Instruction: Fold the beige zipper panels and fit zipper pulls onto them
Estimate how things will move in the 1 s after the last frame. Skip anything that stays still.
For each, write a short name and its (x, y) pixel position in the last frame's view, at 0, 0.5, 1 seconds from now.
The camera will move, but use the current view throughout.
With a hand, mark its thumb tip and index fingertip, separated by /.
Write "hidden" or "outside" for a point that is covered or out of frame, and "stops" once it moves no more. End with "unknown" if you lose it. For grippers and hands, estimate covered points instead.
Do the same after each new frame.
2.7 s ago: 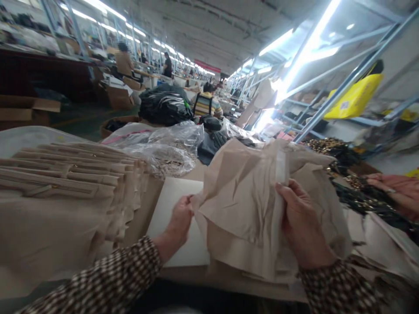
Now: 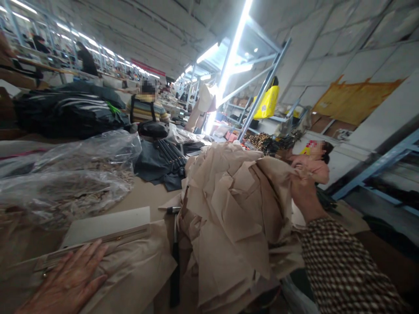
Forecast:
beige zipper panel: (268, 205) (241, 225) (148, 284)
left hand: (97, 272)/(108, 252) (173, 214)/(185, 210) (127, 258)/(149, 243)
right hand: (283, 171)/(281, 172) (275, 133)/(247, 134) (211, 216)/(195, 209)

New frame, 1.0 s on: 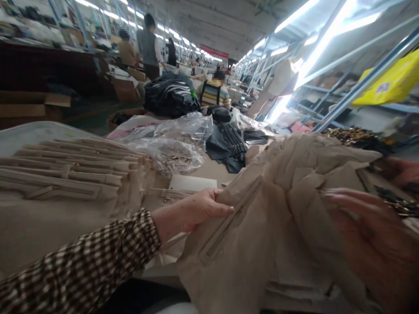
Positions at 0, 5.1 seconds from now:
beige zipper panel: (236, 240) (206, 263)
left hand: (239, 214)/(242, 210) (277, 207)/(280, 210)
right hand: (318, 211)/(303, 197) (322, 238)/(299, 225)

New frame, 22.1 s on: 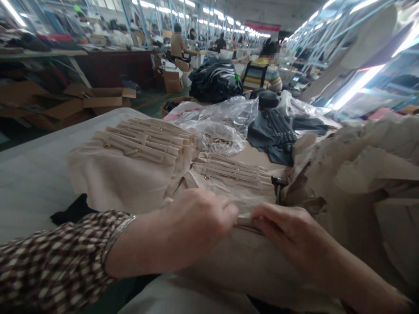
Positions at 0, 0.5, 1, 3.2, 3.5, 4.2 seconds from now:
beige zipper panel: (245, 257) (223, 220) (229, 211) (241, 195) (241, 195) hidden
left hand: (223, 220)/(224, 224) (222, 176)/(219, 178) (233, 188)/(238, 190) (268, 233)/(266, 242) (250, 229)/(247, 238) (227, 180)/(223, 180)
right hand: (256, 220)/(260, 233) (247, 184)/(249, 189) (257, 189)/(258, 186) unknown

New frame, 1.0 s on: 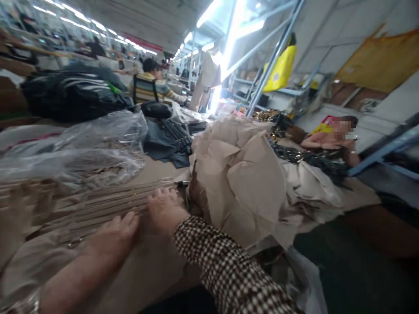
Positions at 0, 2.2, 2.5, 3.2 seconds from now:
beige zipper panel: (124, 262) (58, 270) (58, 270) hidden
left hand: (120, 229)/(137, 223) (107, 295)/(102, 313) outside (109, 225)/(107, 225)

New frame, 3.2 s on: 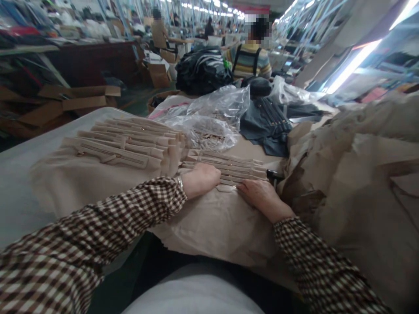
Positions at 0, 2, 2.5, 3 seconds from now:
beige zipper panel: (216, 222) (197, 202) stops
beige zipper panel: hidden (379, 255) (266, 266) (257, 301)
left hand: (218, 181)/(214, 180) (345, 213)/(318, 215) (286, 233)/(281, 226) (222, 249)/(213, 254)
right hand: (238, 186)/(244, 190) outside (309, 241)/(308, 244) (274, 243)/(268, 240)

